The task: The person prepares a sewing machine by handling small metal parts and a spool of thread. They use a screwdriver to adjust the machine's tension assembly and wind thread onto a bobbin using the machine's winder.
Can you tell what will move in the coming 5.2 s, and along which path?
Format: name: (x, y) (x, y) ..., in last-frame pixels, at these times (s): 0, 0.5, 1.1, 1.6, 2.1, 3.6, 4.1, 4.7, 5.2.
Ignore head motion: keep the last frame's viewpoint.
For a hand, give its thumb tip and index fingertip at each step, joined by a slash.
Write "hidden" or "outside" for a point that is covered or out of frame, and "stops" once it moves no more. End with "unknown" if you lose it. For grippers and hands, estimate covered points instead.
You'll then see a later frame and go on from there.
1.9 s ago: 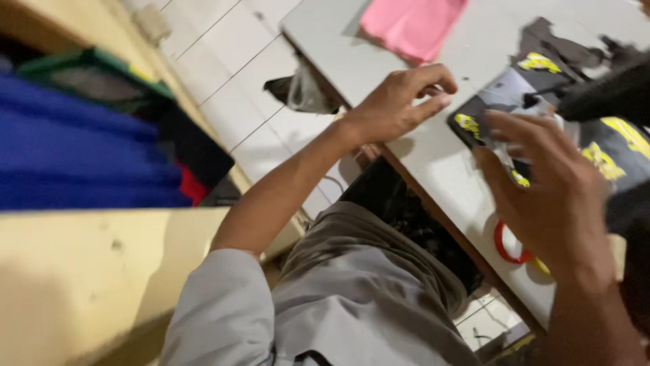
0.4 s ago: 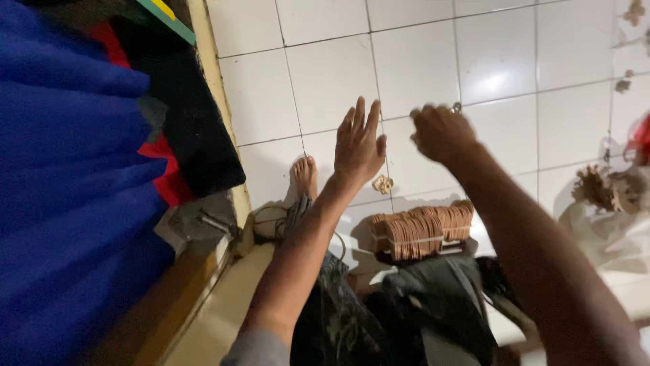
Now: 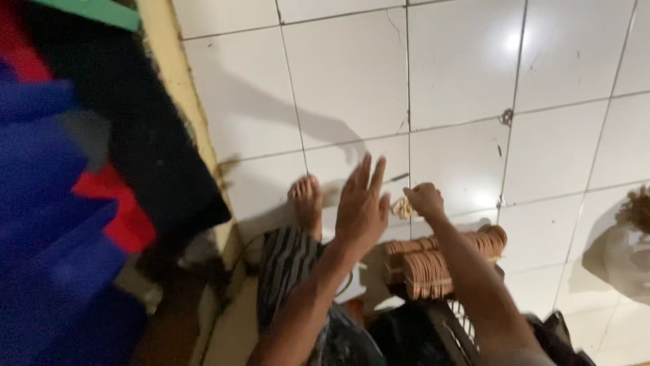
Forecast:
small black-handled screwdriver: (397, 178) (391, 166) outside hidden outside outside outside stops
left hand: (394, 186)/(384, 144) (401, 223)/(398, 192) outside outside outside outside outside outside outside
right hand: (393, 183)/(404, 197) (379, 158)/(382, 167) outside outside outside outside outside outside outside

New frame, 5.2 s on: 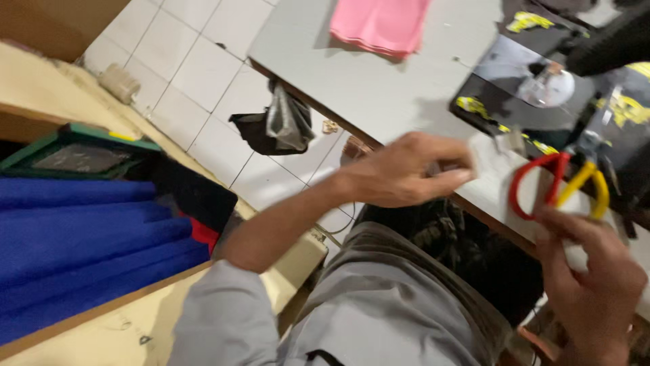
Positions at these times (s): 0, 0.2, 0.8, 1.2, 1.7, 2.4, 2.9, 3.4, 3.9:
small clear plastic bag: (287, 120) (287, 118) (287, 113) (290, 122) (280, 120) (271, 116) (252, 84) (253, 78) (256, 75)
left hand: (464, 180)/(465, 179) (286, 83)/(289, 97) (283, 124)/(283, 136) (272, 119)/(277, 115) (256, 124)/(278, 116) (245, 129)/(258, 116) (210, 75)/(229, 72) (215, 65)/(236, 67) (241, 86)/(239, 71)
right hand: (540, 227)/(549, 219) (466, 177)/(469, 160) (301, 125)/(291, 114) (299, 115)/(301, 117) (286, 94)/(297, 103) (280, 103)/(278, 107) (265, 67)/(257, 72) (267, 48)/(262, 93) (265, 80)/(267, 95)

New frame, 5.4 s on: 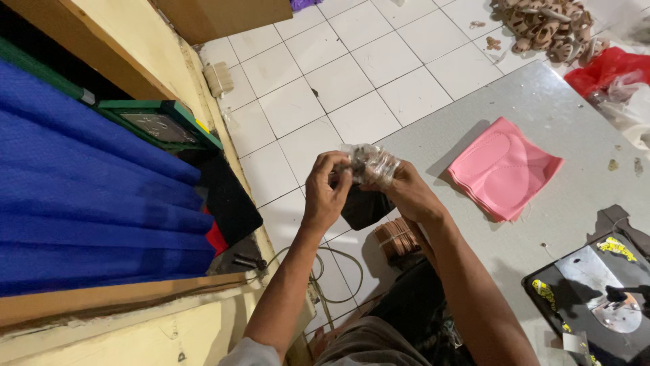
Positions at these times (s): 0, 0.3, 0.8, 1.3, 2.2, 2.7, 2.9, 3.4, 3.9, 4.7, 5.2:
small clear plastic bag: (370, 165) (370, 164) (375, 163) (373, 165) (367, 178) (375, 181) (375, 184) (379, 200) stops
folded pink cloth: (505, 169) (505, 169) (505, 169) (505, 169) (505, 169) (505, 169) (505, 169) (505, 169) (505, 169) (505, 217) (519, 230)
bunch of metal bobbins: hidden hidden hidden hidden hidden hidden hidden (484, 187) (518, 182) (530, 239) (530, 239)
left hand: (347, 169)/(348, 163) (350, 162)/(348, 160) (356, 165)/(352, 162) (357, 179)/(358, 171) (349, 187)/(351, 182) (350, 187)/(349, 189) (355, 186)/(354, 186) (354, 190)/(352, 190) (334, 181)/(326, 166) (471, 246)/(474, 220) (333, 179)/(324, 163)
right hand: (369, 175)/(358, 163) (367, 170)/(355, 164) (379, 162)/(362, 158) (368, 175)/(359, 163) (364, 190)/(358, 181) (380, 186)/(372, 180) (384, 199)/(376, 184) (465, 184)/(463, 169) (512, 200)/(522, 163) (521, 245)/(527, 210) (415, 279)/(410, 254)

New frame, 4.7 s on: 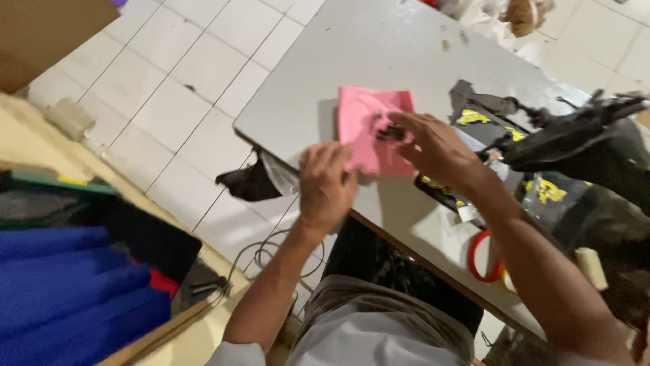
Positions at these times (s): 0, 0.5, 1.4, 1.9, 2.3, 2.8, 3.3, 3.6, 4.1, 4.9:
small clear plastic bag: (279, 173) (279, 173) (265, 172) (252, 180) (244, 176) (236, 174) (238, 170) (238, 164) (237, 166) (242, 170)
left hand: (362, 169)/(355, 145) (220, 168)/(202, 157) (267, 174)/(267, 180) (236, 183)/(255, 170) (225, 177)/(228, 169) (223, 193)/(218, 180) (232, 183)/(224, 178) (228, 180)/(229, 178) (241, 179)/(242, 175) (241, 181)/(248, 183)
right hand: (401, 147)/(393, 114) (319, 224)/(307, 204) (279, 177)/(273, 179) (249, 168)/(250, 178) (265, 172)/(259, 176) (252, 172)/(250, 177) (265, 176)/(256, 179) (256, 173)/(251, 172) (238, 174)/(239, 169) (243, 179)/(244, 174)

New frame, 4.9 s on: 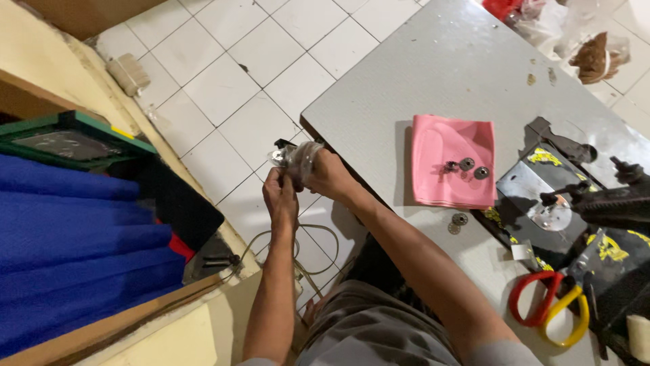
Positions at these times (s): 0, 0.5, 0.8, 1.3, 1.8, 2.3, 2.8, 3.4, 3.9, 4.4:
small clear plastic bag: (296, 161) (301, 167) (303, 166) (312, 171) (329, 175) stops
single metal bobbin: (459, 219) (459, 219) (459, 219) (459, 219) (459, 219) (459, 219) (458, 221) (471, 165) hidden hidden
left hand: (288, 170)/(295, 174) (295, 171)/(298, 179) (297, 172)/(302, 177) (309, 184)/(311, 174) (268, 169)/(268, 165) (438, 171)/(440, 158) (428, 180)/(432, 158) (437, 153)/(433, 134) (444, 141)/(441, 137) (425, 146)/(419, 134)
right hand: (294, 169)/(295, 164) (300, 180)/(305, 175) (305, 177)/(309, 176) (369, 166)/(358, 158) (448, 146)/(442, 134) (457, 143)/(458, 139) (447, 227)/(452, 209) (456, 190)/(466, 168) (467, 181)/(473, 174) (464, 189)/(475, 171)

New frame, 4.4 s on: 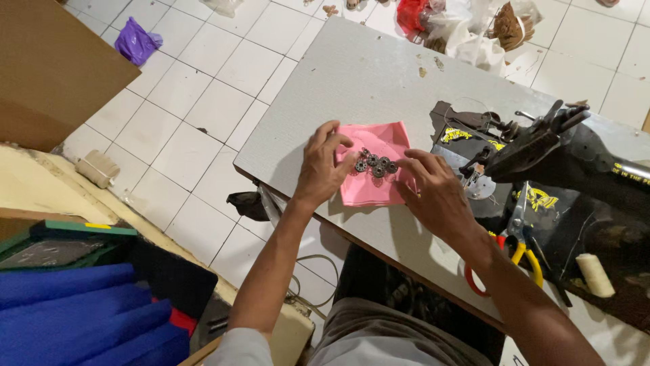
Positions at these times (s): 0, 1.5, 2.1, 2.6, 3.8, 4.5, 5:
folded pink cloth: (374, 164) (358, 154) stops
metal slide plate: (449, 163) (449, 163) (449, 163) (442, 170) hidden (403, 152) (399, 151)
left hand: (355, 157)/(347, 147) (448, 194)/(440, 194) (424, 158)/(419, 120) (420, 167)/(425, 126) (425, 161)/(430, 143) (454, 189)/(451, 168) (455, 174)/(440, 182)
right hand: (398, 185)/(401, 166) (507, 232)/(506, 217) (578, 134)/(549, 125) (637, 136)/(620, 135) (607, 136)/(586, 136) (496, 235)/(501, 228) (497, 236)/(499, 229)

